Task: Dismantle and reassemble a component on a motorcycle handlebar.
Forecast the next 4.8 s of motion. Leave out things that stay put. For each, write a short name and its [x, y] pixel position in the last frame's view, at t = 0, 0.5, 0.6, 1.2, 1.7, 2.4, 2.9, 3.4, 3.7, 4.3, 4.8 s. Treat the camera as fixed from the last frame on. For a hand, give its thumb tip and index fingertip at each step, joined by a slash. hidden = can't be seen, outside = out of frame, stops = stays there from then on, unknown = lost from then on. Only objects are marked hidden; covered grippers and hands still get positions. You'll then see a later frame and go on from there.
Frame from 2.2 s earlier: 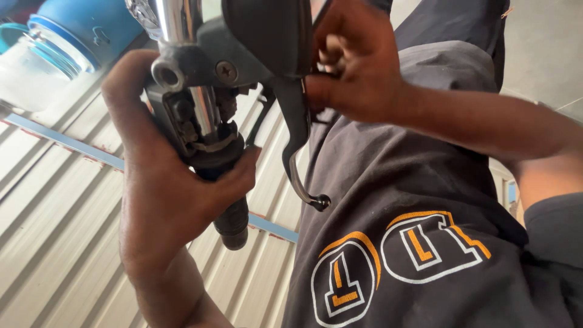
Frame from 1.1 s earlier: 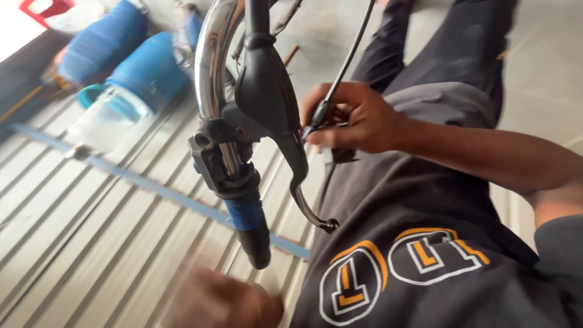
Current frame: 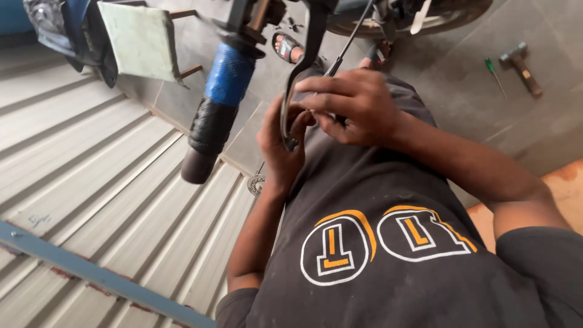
black throttle cable: [334, 67] [342, 49] [349, 57] [370, 23] [375, 17] [371, 29] [364, 28] [365, 28] [363, 37] [369, 42] [370, 45]
black switch housing with buttons: [239, 14] [239, 14] [239, 14] outside outside outside outside [264, 13] [243, 27] [243, 32] [259, 27]
blue and black throttle grip: [219, 105] [219, 105] [219, 105] [289, 82] [296, 82] [275, 102] [263, 108] [245, 134] stops
left hand: [305, 112]/[296, 93] [267, 116]/[262, 107] [233, 113]/[228, 105] [317, 60]/outside [331, 14]/[302, 13] [331, 57]/[301, 11] [328, 50]/[295, 7] [254, 5]/[246, 18] [260, 29]/[262, 8] outside/[279, 5] outside
right hand: [320, 112]/[318, 106] [310, 101]/[305, 99] [315, 100]/[312, 97] [318, 52]/[325, 43] [335, 41]/[339, 30] [322, 58]/[327, 42] [315, 59]/[315, 37] [309, 53]/[317, 28] [305, 60]/[319, 37] [305, 69]/[317, 54] [306, 72]/[317, 58]

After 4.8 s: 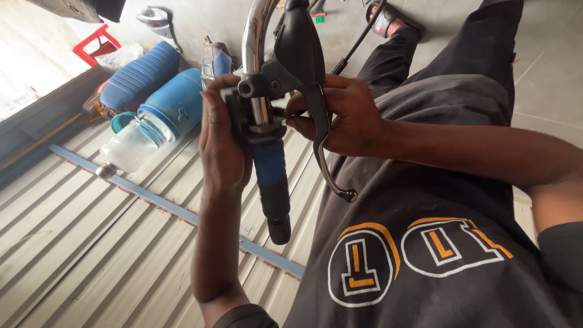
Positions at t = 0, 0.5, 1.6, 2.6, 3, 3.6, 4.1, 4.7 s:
black throttle cable: [341, 67] [344, 60] [347, 37] [345, 51] [346, 47] [369, 51] [341, 95] [292, 116]
black switch housing with buttons: [237, 109] [248, 99] [246, 65] [245, 81] [252, 84] [247, 97] [244, 126] [246, 131]
black housing cover half: hidden hidden hidden hidden hidden hidden [407, 92] [341, 114]
blue and black throttle grip: [272, 182] [272, 182] [276, 184] [273, 187] [275, 188] [274, 190] [277, 194] [275, 198]
left hand: [205, 96]/[240, 84] [288, 131]/[235, 68] [257, 66]/[229, 58] [247, 79]/[243, 68] [280, 102]/[251, 66] [280, 109]/[248, 71] [278, 147]/[243, 96] [283, 151]/[242, 101]
right hand: [288, 123]/[291, 109] [297, 120]/[303, 105] [305, 85]/[308, 66] [308, 104]/[307, 89] [302, 100]/[300, 84] [322, 94]/[326, 83] [370, 101]/[387, 65] [303, 86]/[309, 82]

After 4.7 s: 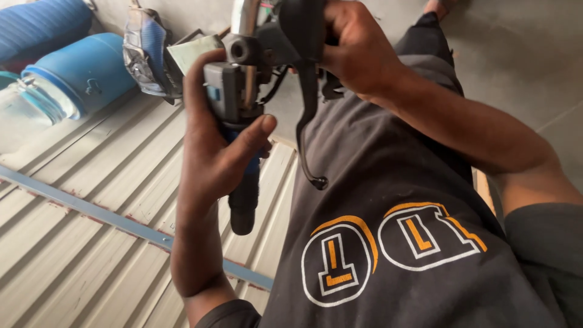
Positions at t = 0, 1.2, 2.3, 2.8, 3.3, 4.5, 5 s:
black throttle cable: [278, 80] [283, 83] [265, 83] [321, 29] [334, 61] [341, 58] [350, 53]
black switch housing with buttons: [223, 91] [235, 80] [224, 76] [221, 83] [221, 84] [270, 108] [275, 97]
black housing cover half: [332, 86] [331, 71] [307, 77] [345, 54] hidden hidden hidden
blue and black throttle grip: [244, 182] [250, 171] [241, 165] [241, 169] [238, 171] [242, 163] [242, 163]
left hand: [272, 119]/[217, 53] [280, 112]/[228, 50] [269, 102]/[208, 40] [258, 108]/[206, 45] [235, 122]/[229, 64] [279, 105]/[282, 98] [282, 107]/[276, 95]
right hand: [293, 47]/[296, 45] [292, 51]/[287, 55] [283, 48]/[279, 56] [301, 79]/[304, 64] [316, 83]/[307, 92] [296, 101]/[292, 95] [289, 105]/[293, 96]

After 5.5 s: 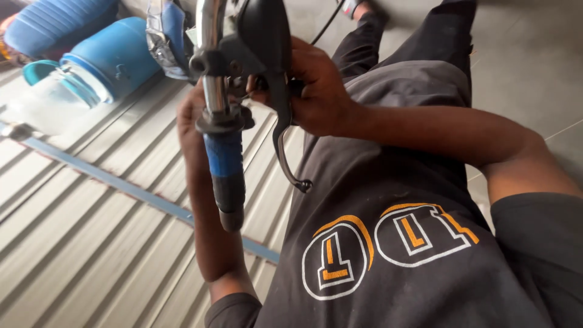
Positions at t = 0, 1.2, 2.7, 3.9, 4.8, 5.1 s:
black throttle cable: [317, 38] [311, 29] [339, 26] [343, 27] [351, 26] [349, 31]
black switch housing with buttons: hidden [206, 99] hidden hidden hidden [191, 63]
blue and black throttle grip: [226, 169] [231, 187] [229, 154] [242, 140] [241, 145] [241, 145]
left hand: [211, 103]/[226, 90] [219, 125]/[235, 75] [210, 106]/[205, 73] [215, 103]/[209, 77] [160, 82]/[192, 55] [130, 54]/[185, 30]
right hand: [252, 99]/[255, 88] [276, 113]/[269, 89] [293, 68]/[292, 49] [288, 69]/[294, 47] [289, 75]/[297, 62] [271, 89]/[281, 66]

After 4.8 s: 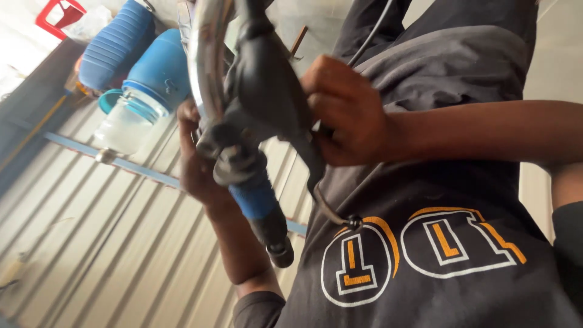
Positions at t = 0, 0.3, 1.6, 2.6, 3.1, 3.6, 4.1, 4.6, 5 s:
black throttle cable: [357, 56] [349, 81] [329, 76] [334, 63] [334, 77] [323, 76] [290, 55] [323, 63] [324, 80]
black switch housing with buttons: hidden [194, 129] [201, 166] [208, 152] [202, 142] [205, 170] [208, 168] [202, 185] [214, 188]
blue and black throttle grip: [257, 205] [257, 205] [251, 227] [258, 206] [271, 237] [271, 237] [271, 237] [261, 237] [265, 235]
left hand: [172, 151]/[200, 106] [137, 143]/[181, 98] [233, 206]/[180, 142] [245, 187]/[189, 103] [173, 150]/[193, 117] [156, 184]/[179, 143] [164, 174]/[186, 139] [189, 214]/[199, 152] [277, 218]/[182, 156]
right hand: [293, 127]/[298, 116] [274, 151]/[277, 132] [276, 160]/[281, 144] [279, 145]/[269, 120] [281, 167]/[283, 149] [297, 183]/[303, 167] [297, 181]/[302, 167] [295, 168]/[300, 153] [291, 166]/[292, 151]

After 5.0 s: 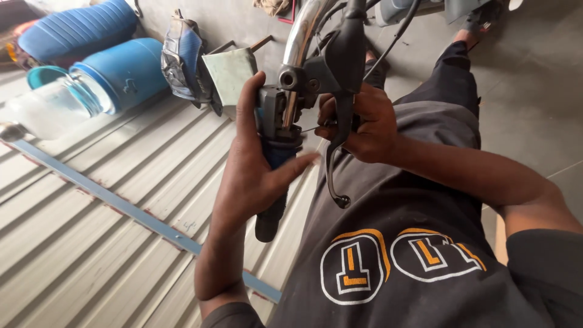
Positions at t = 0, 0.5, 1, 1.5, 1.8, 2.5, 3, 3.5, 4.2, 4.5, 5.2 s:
black throttle cable: [375, 67] [385, 72] [379, 69] [380, 66] [386, 68] [386, 68] [382, 70] [401, 72] [316, 132] [311, 127] [306, 125]
black switch housing with buttons: [272, 111] [277, 108] [282, 95] [293, 83] [295, 97] [298, 93] [297, 93] [296, 108] [277, 125] [283, 129] [274, 126]
black housing cover half: [355, 122] [355, 120] [358, 116] [366, 114] hidden hidden hidden hidden [357, 144] [355, 141] [350, 131]
blue and black throttle grip: [275, 187] [279, 185] [284, 172] [297, 162] [304, 172] [304, 170] [300, 171] [297, 183] hidden hidden [269, 212]
left hand: [314, 154]/[259, 74] [310, 140]/[269, 74] [312, 130]/[283, 63] [328, 116]/[289, 53] [331, 122]/[284, 62] [334, 115]/[282, 62] [333, 114]/[283, 63] [327, 122]/[291, 74] [294, 143]/[260, 103] [295, 148]/[264, 106] [291, 142]/[270, 110]
right hand: [317, 132]/[326, 117] [317, 128]/[328, 113] [322, 121]/[333, 108] [340, 111]/[343, 91] [352, 112]/[353, 97] [355, 103]/[362, 93] [348, 105]/[350, 90] [358, 112]/[363, 106] [337, 120]/[328, 112] [325, 117]/[325, 108] [322, 105]/[324, 107]

